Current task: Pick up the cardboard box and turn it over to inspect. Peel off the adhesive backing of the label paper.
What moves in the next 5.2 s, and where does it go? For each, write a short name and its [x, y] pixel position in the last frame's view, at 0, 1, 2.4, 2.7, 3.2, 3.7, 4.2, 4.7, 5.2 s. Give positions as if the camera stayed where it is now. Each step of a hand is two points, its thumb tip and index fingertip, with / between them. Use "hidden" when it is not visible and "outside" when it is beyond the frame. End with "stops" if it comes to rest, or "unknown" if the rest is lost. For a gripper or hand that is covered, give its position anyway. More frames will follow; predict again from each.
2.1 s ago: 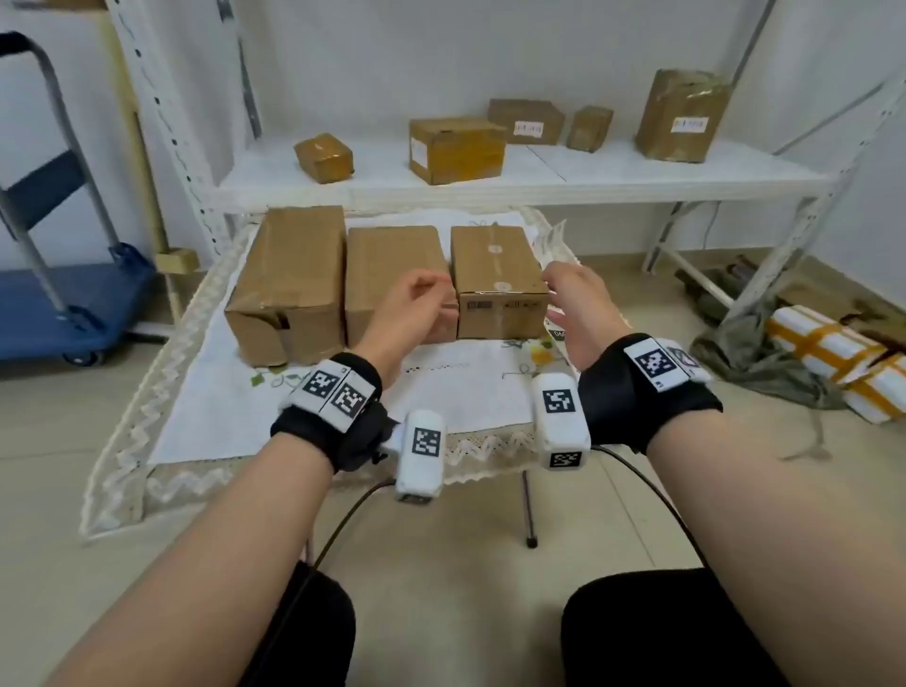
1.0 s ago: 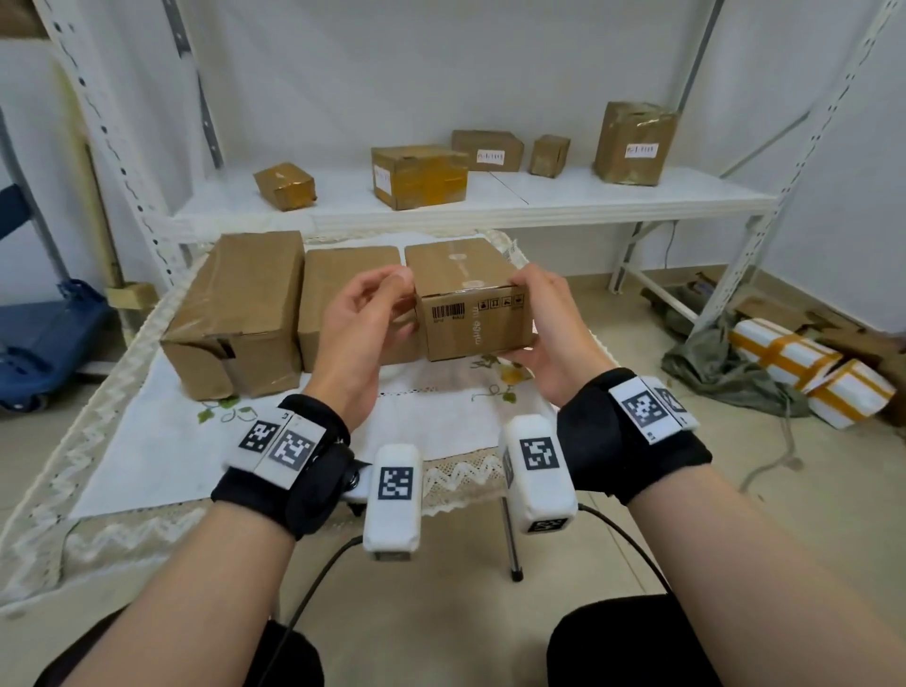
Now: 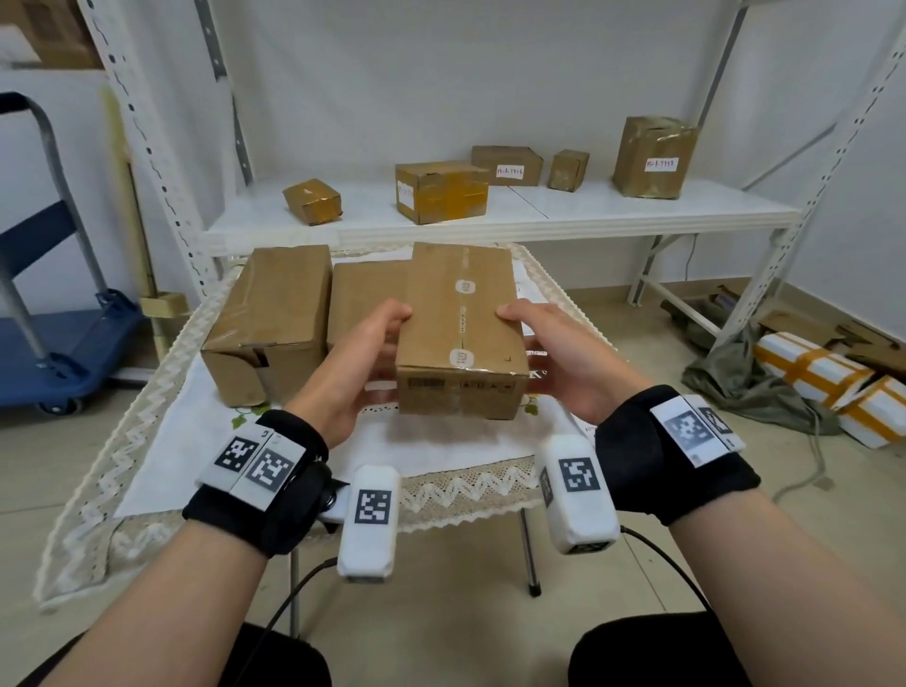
small taped cardboard box with barcode: [462, 329] [437, 389] [407, 387] stops
white shipping label paper with backing: hidden [518, 317] [548, 369] [545, 366] [519, 378] [530, 367] [535, 375] stops
left hand: [408, 305]/[425, 335] [395, 341]/[404, 338] [448, 294]/[455, 283] [438, 292]/[450, 282] [494, 316]/[503, 300] [507, 320]/[513, 306] [522, 319]/[521, 306] [524, 327]/[521, 312] [523, 326]/[515, 313]
right hand: [495, 305]/[496, 315] [465, 354]/[470, 369] [584, 405]/[581, 375] [572, 372]/[571, 328] [526, 337]/[529, 315] [517, 317]/[516, 304] [536, 321]/[530, 307] [537, 328]/[538, 309] [531, 327]/[536, 309]

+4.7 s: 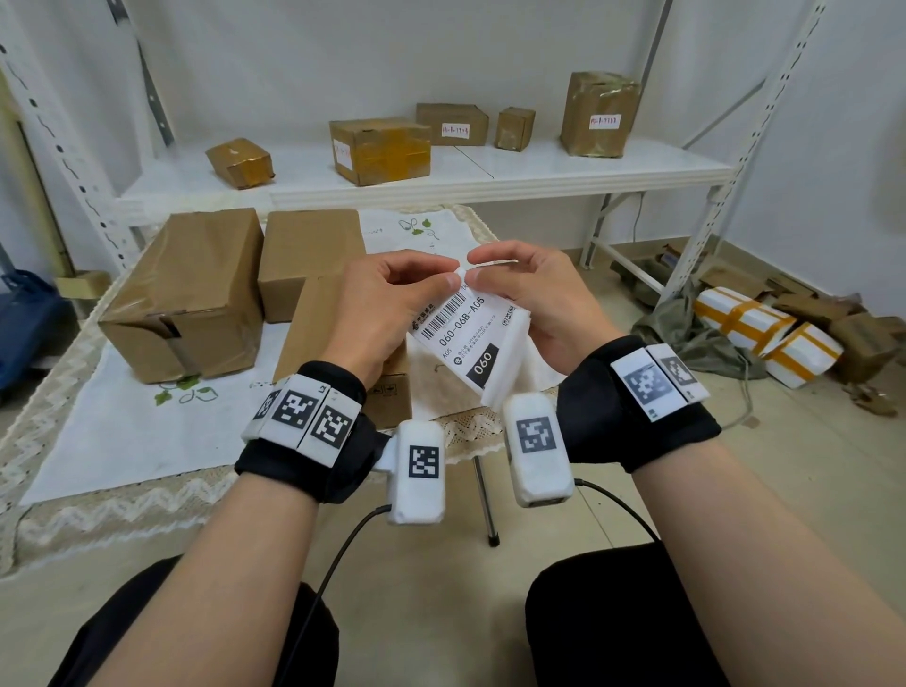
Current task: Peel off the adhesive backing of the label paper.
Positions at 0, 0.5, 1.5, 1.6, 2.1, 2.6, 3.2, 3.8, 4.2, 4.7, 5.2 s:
white shipping label paper with backing: [471, 334] [472, 335] [464, 330] [463, 330] [457, 322] [462, 328] [458, 327] [457, 336] [459, 340] [464, 340] [462, 331]
left hand: [455, 281]/[452, 266] [454, 280]/[445, 268] [450, 272]/[446, 269] [449, 271]/[445, 270] [445, 271]/[440, 275] [449, 270]/[442, 269] [451, 274]/[454, 261] [456, 296]/[454, 281] [453, 289]/[452, 286] [451, 294]/[446, 295] [445, 310]/[440, 310]
right hand: [468, 282]/[469, 262] [461, 281]/[466, 262] [458, 278]/[464, 260] [456, 278]/[462, 261] [462, 267]/[449, 256] [455, 279]/[452, 275] [461, 277]/[458, 273] [459, 284]/[454, 279] [460, 281]/[456, 279] [473, 281]/[463, 275] [478, 280]/[467, 270]

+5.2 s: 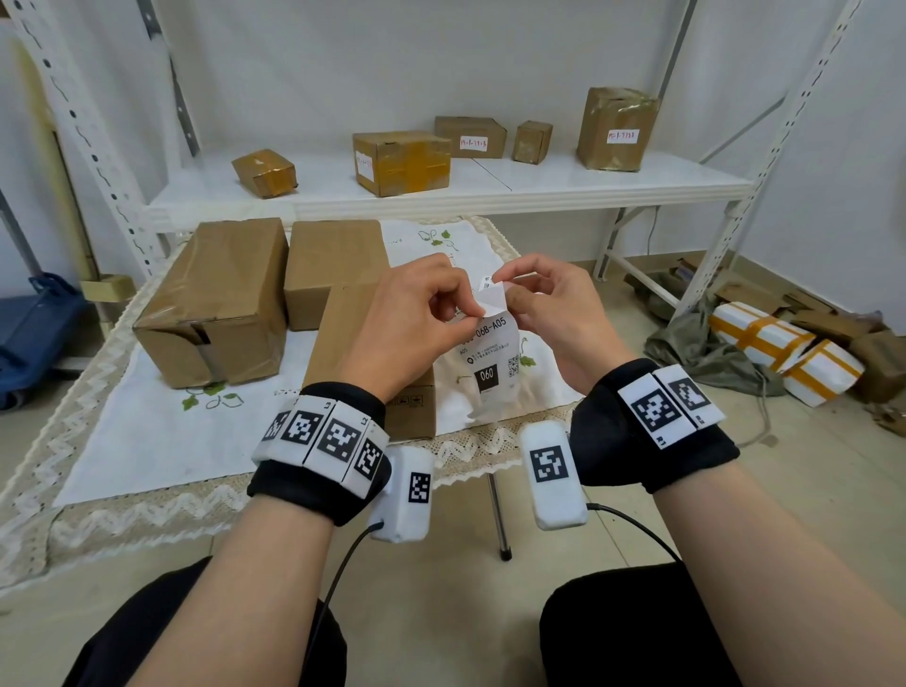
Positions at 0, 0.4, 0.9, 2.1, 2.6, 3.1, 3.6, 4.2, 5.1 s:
white shipping label paper with backing: [488, 344] [488, 341] [494, 325] [492, 335] [497, 322] [502, 314] [507, 312] [511, 309] [489, 329]
left hand: [472, 323]/[467, 323] [469, 323]/[465, 326] [466, 328]/[462, 328] [473, 328]/[467, 319] [476, 328]/[463, 321] [471, 330]/[465, 326] [470, 331]/[465, 328] [472, 332]/[460, 331] [500, 338]/[483, 324]
right hand: [504, 293]/[494, 283] [503, 289]/[497, 280] [510, 284]/[502, 277] [493, 309]/[503, 285] [501, 301]/[516, 279] [510, 300]/[527, 277] [515, 297]/[531, 275] [522, 295]/[538, 274] [516, 303]/[520, 269]

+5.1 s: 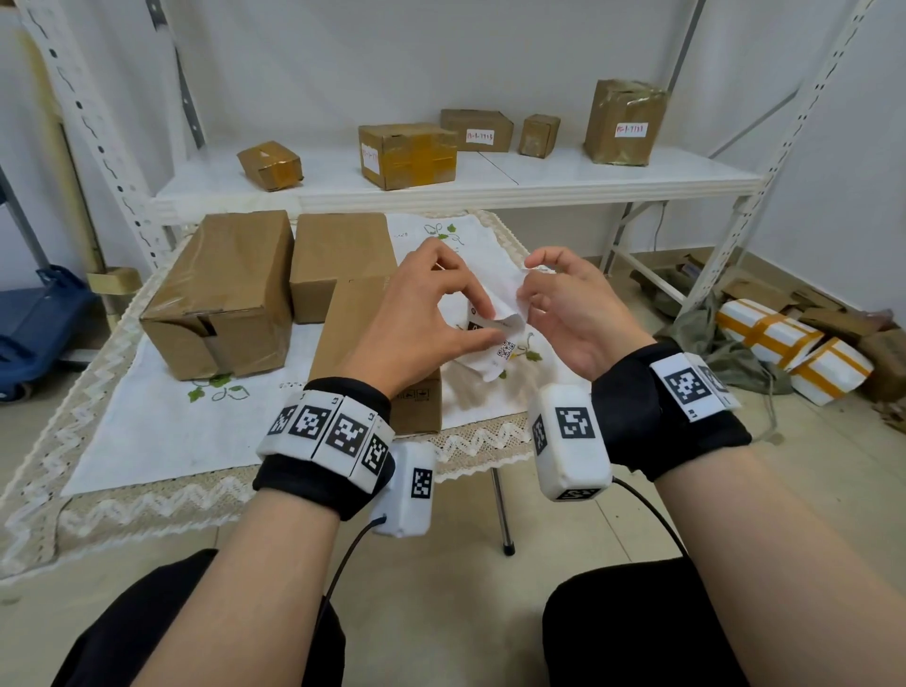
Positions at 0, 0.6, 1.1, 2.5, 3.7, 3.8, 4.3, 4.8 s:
white shipping label paper with backing: [495, 323] [494, 326] [500, 309] [525, 288] [484, 285] [484, 285] [487, 282] [494, 283]
left hand: [508, 332]/[490, 318] [493, 274]/[453, 310] [476, 294]/[439, 277] [473, 290]/[444, 273] [494, 292]/[453, 255] [493, 300]/[455, 258] [492, 305]/[455, 254] [495, 311]/[459, 253]
right hand: [523, 297]/[527, 262] [481, 288]/[499, 266] [480, 293]/[503, 271] [521, 275]/[542, 262] [490, 291]/[496, 262] [489, 288]/[497, 261] [495, 282]/[509, 260] [510, 278]/[530, 261]

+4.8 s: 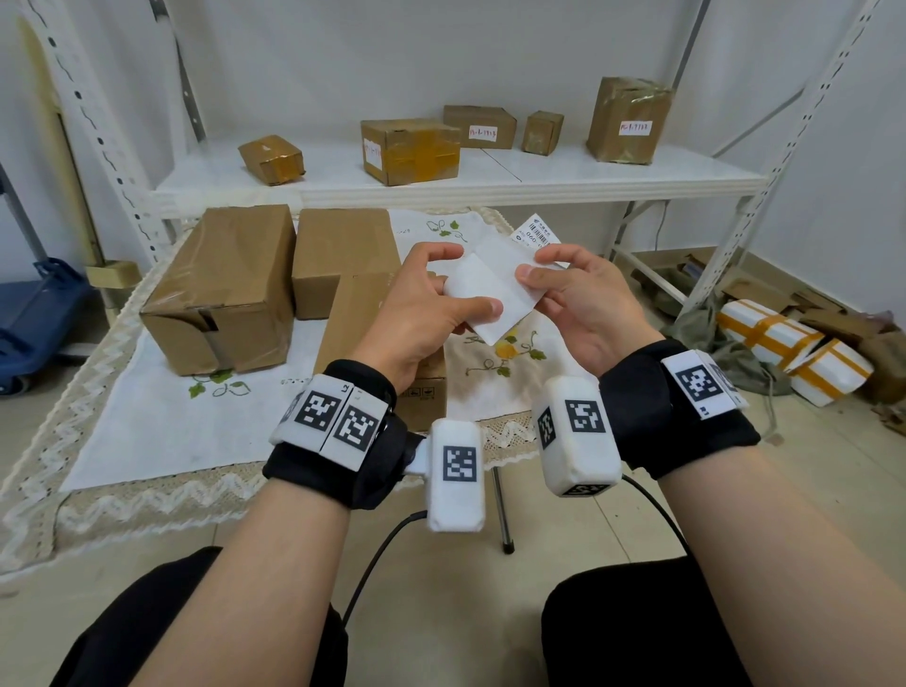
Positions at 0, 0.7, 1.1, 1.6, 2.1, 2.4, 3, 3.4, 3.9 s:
white shipping label paper with backing: [500, 280] [507, 283] [495, 288] [510, 280] [512, 277] [516, 279] [471, 269] [487, 267] [496, 269]
left hand: [500, 308]/[464, 250] [503, 314]/[472, 251] [501, 309]/[476, 232] [517, 303]/[505, 238] [514, 308]/[483, 211] [515, 308]/[486, 211] [488, 277]/[441, 194] [495, 289]/[445, 203] [497, 294]/[452, 204]
right hand: [516, 276]/[536, 259] [534, 266]/[548, 249] [495, 267]/[507, 237] [519, 255]/[532, 228] [525, 255]/[542, 232] [532, 257]/[545, 242] [507, 265]/[525, 226] [529, 261]/[553, 228] [543, 257]/[566, 221]

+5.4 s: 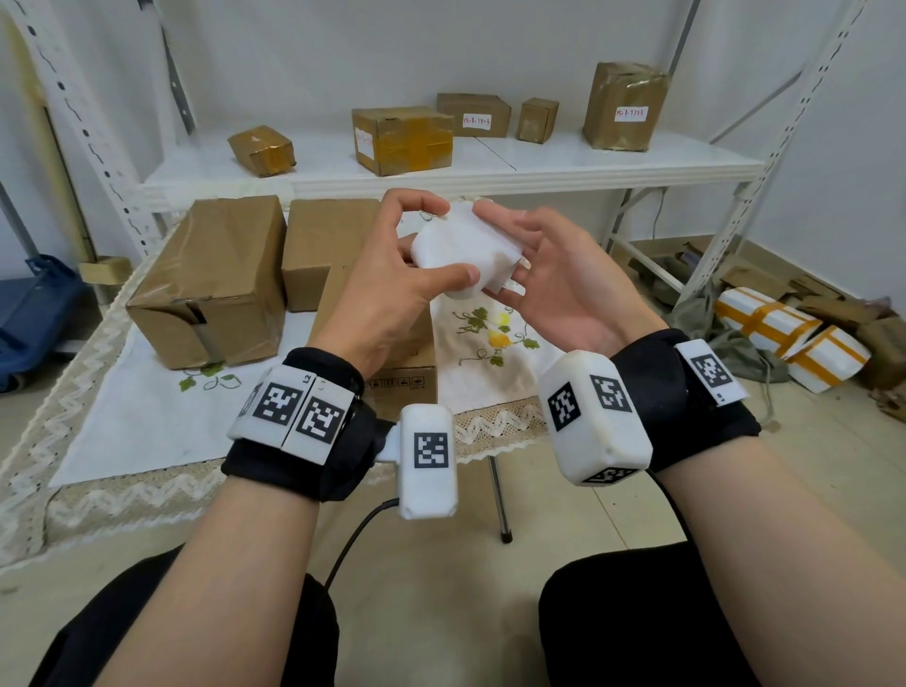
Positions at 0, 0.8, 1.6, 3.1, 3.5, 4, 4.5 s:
white shipping label paper with backing: [464, 248] [474, 249] [477, 254] [492, 276] [498, 278] stops
left hand: [479, 274]/[444, 207] [485, 277]/[447, 203] [477, 284]/[445, 214] [463, 312]/[455, 260] [473, 315]/[460, 259] [466, 316]/[459, 262] [471, 311]/[460, 271]
right hand: [507, 219]/[474, 216] [520, 249]/[498, 207] [524, 251]/[507, 209] [545, 265]/[527, 216] [549, 265]/[539, 215] [563, 262]/[561, 216] [569, 266]/[566, 218]

